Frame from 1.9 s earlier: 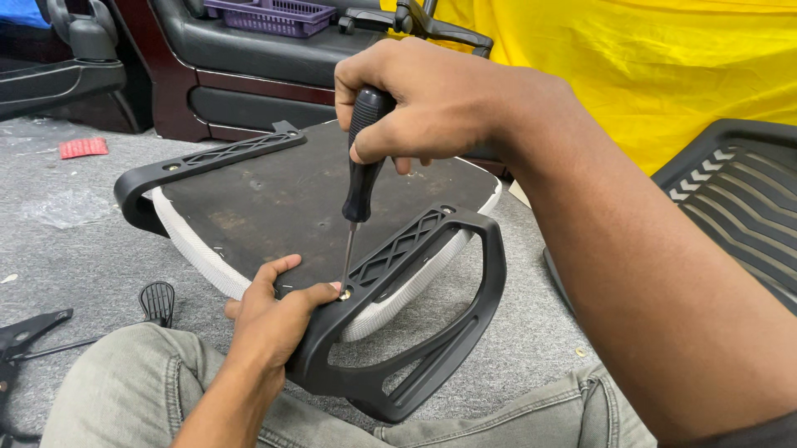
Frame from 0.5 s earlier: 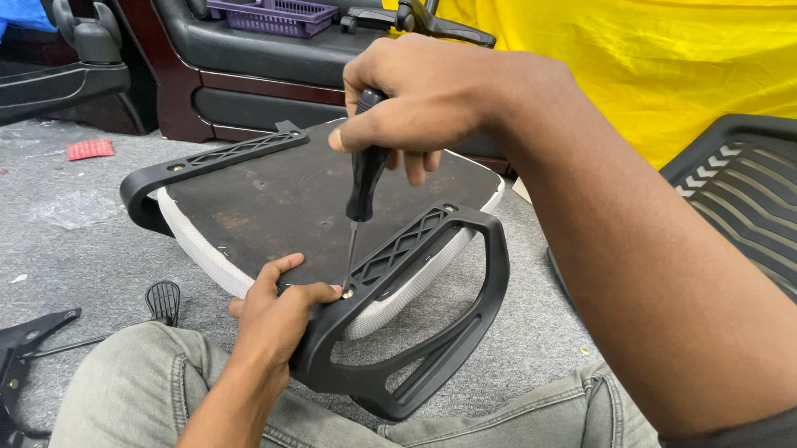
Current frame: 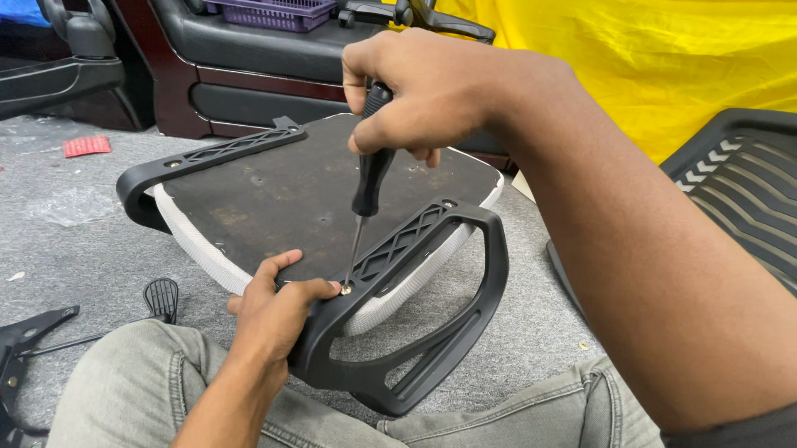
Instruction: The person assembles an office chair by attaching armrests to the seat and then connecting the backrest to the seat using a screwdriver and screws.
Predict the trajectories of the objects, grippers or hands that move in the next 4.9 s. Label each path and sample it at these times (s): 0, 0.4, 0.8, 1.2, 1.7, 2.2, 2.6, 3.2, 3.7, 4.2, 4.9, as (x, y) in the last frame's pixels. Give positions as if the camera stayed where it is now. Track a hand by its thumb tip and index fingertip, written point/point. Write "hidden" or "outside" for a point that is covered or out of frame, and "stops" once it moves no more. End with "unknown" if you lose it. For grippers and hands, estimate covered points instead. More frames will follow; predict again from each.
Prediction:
right hand: (337, 150)/(358, 116) (340, 148)/(362, 112) (336, 137)/(367, 114) (328, 137)/(360, 111) (343, 131)/(377, 121) (340, 134)/(343, 103) (345, 139)/(355, 117) (341, 132)/(385, 124) (327, 158)/(321, 96) (342, 157)/(378, 142) (337, 148)/(361, 130)

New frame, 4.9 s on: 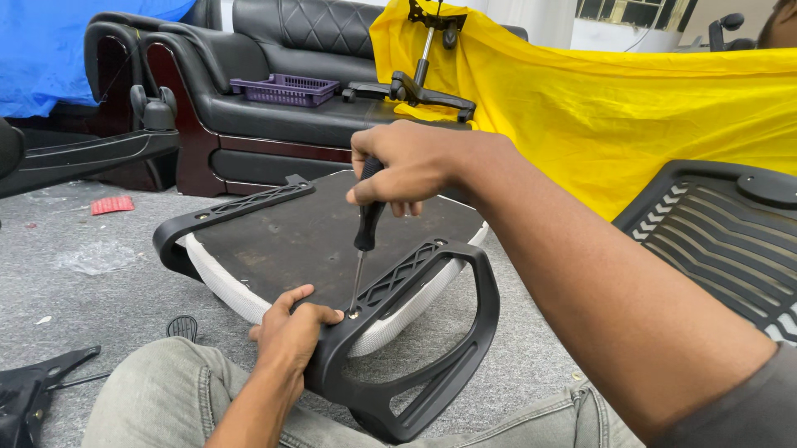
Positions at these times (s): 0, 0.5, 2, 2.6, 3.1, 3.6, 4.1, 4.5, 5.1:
right hand: (353, 198)/(370, 185) (363, 200)/(366, 182) (343, 190)/(409, 193) (355, 194)/(367, 187) (349, 181)/(409, 197) (353, 200)/(378, 193) (349, 201)/(367, 192) (346, 191)/(390, 191) (341, 197)/(372, 191)

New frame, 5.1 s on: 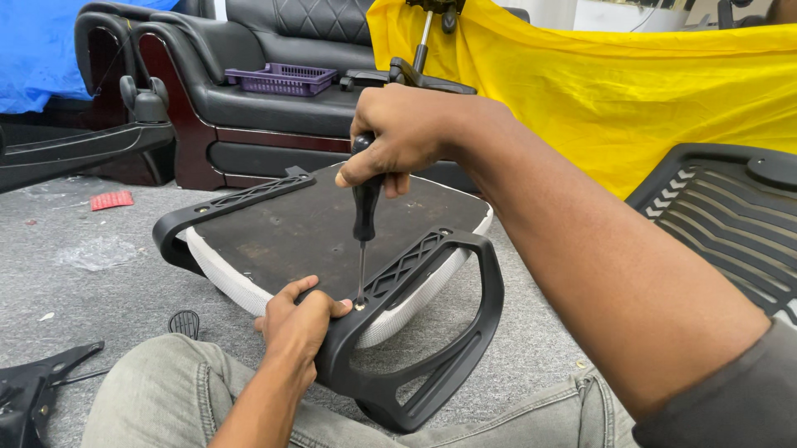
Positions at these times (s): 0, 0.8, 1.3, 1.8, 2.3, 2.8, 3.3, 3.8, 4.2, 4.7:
black-handled screwdriver: (365, 220) (359, 221) (366, 220) (368, 222) (459, 282) (490, 316) (476, 335) (462, 343) (443, 365) (506, 290)
grey chair seat with black armrests: (331, 243) (330, 243) (331, 244) (334, 244) (337, 245) (342, 243) (341, 234) (381, 178) (415, 158) (468, 194)
left hand: (343, 307)/(313, 278) (342, 310)/(314, 282) (344, 309)/(315, 284) (342, 301)/(261, 285) (288, 272)/(287, 284) (277, 263)/(282, 261) (302, 230)/(289, 241) (349, 161)/(332, 155) (409, 157)/(395, 121) (461, 215)/(473, 154)
right hand: (342, 184)/(373, 179) (326, 180)/(393, 185) (346, 191)/(369, 177) (331, 178)/(376, 172) (448, 207)/(443, 216) (415, 244)/(441, 271) (425, 243)/(434, 265) (461, 240)/(468, 256) (420, 271)/(441, 257) (568, 165)/(503, 198)

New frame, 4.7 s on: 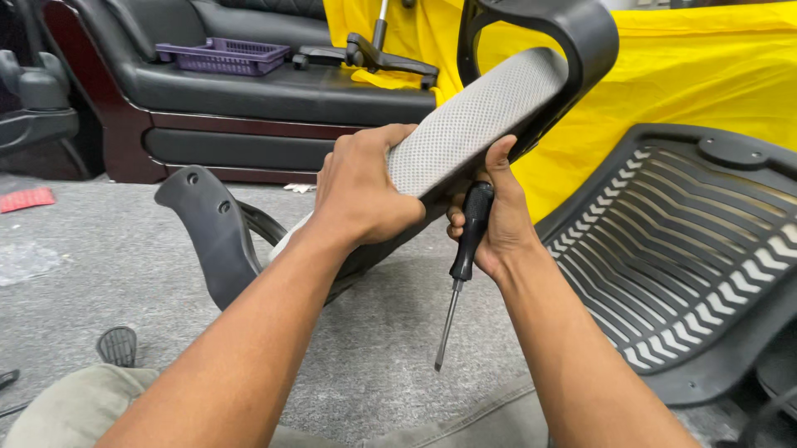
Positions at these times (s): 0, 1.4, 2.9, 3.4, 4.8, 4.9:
black-handled screwdriver: (461, 273) (498, 392) (438, 367) (429, 378) (422, 384) (422, 384)
grey chair seat with black armrests: (417, 174) (441, 275) (371, 248) (373, 247) (373, 255) (373, 255)
left hand: (411, 197)/(419, 131) (422, 337)/(426, 274) (357, 308)/(371, 272) (374, 335)/(372, 274) (388, 346)/(384, 310) (406, 336)/(401, 302)
right hand: (516, 140)/(453, 178) (511, 277)/(506, 288) (415, 285)/(425, 308) (445, 326)/(443, 329) (471, 315)/(480, 304) (499, 298)/(507, 288)

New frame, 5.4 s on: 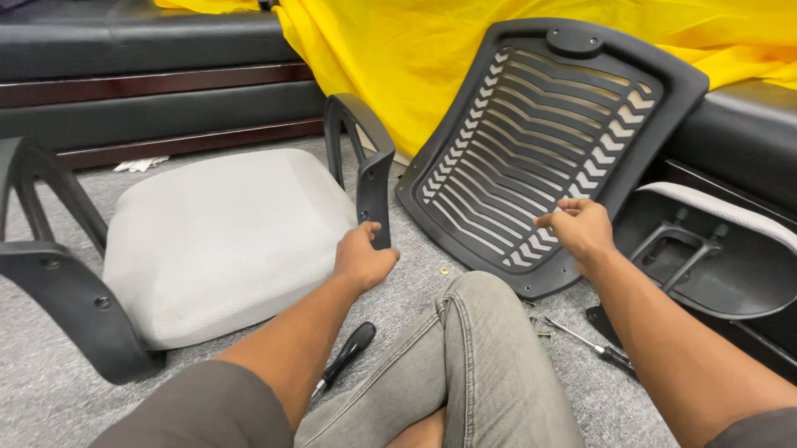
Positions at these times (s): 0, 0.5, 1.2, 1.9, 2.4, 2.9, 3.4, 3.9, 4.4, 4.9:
black slatted chair backrest: (533, 149) (532, 152) (547, 154) (548, 150) (568, 137) (609, 129) (556, 102) (372, 89) (273, 81) (238, 72)
left hand: (395, 251)/(375, 226) (441, 249)/(422, 227) (436, 254)/(418, 235) (453, 257)/(428, 245) (459, 225)/(453, 233) (487, 221)/(472, 223) (440, 211)/(428, 219) (322, 243)/(324, 251) (250, 259)/(257, 267) (249, 225)/(253, 235)
right hand: (537, 224)/(557, 206) (589, 211)/(633, 196) (584, 190)/(602, 178) (604, 194)/(615, 182) (668, 189)/(680, 171) (743, 187)/(763, 162) (685, 163)/(716, 147) (502, 118)/(511, 80) (389, 199)/(417, 203) (332, 210)/(327, 221)

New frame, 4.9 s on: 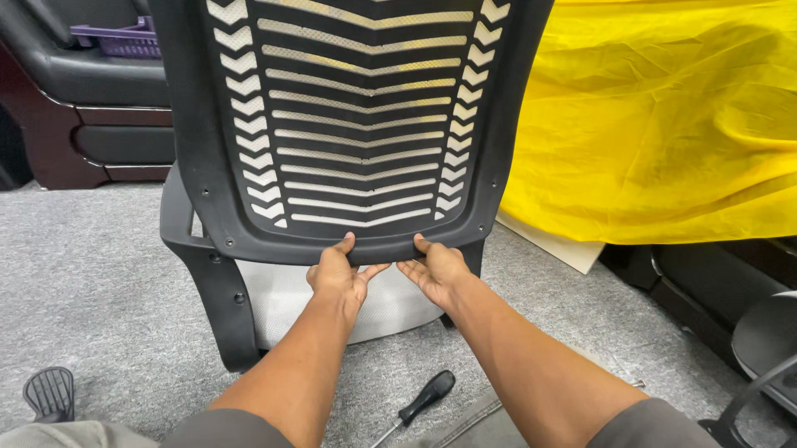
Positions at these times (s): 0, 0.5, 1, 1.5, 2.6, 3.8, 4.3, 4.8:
black slatted chair backrest: (359, 106) (340, 106) (355, 134) (363, 145) (359, 139) (358, 137) (358, 139) (363, 144)
left hand: (349, 238)/(348, 248) (339, 226)/(340, 233) (339, 253)/(338, 264) (335, 263)/(333, 276) (329, 273)/(315, 287) (188, 177)/(187, 176) (184, 179)/(182, 186) (190, 183)/(187, 199)
right hand: (420, 236)/(411, 245) (405, 221)/(396, 231) (400, 250)/(389, 265) (400, 231)/(412, 245) (468, 154)/(484, 130) (467, 156)/(472, 146) (466, 162)/(470, 155) (473, 165)/(480, 163)

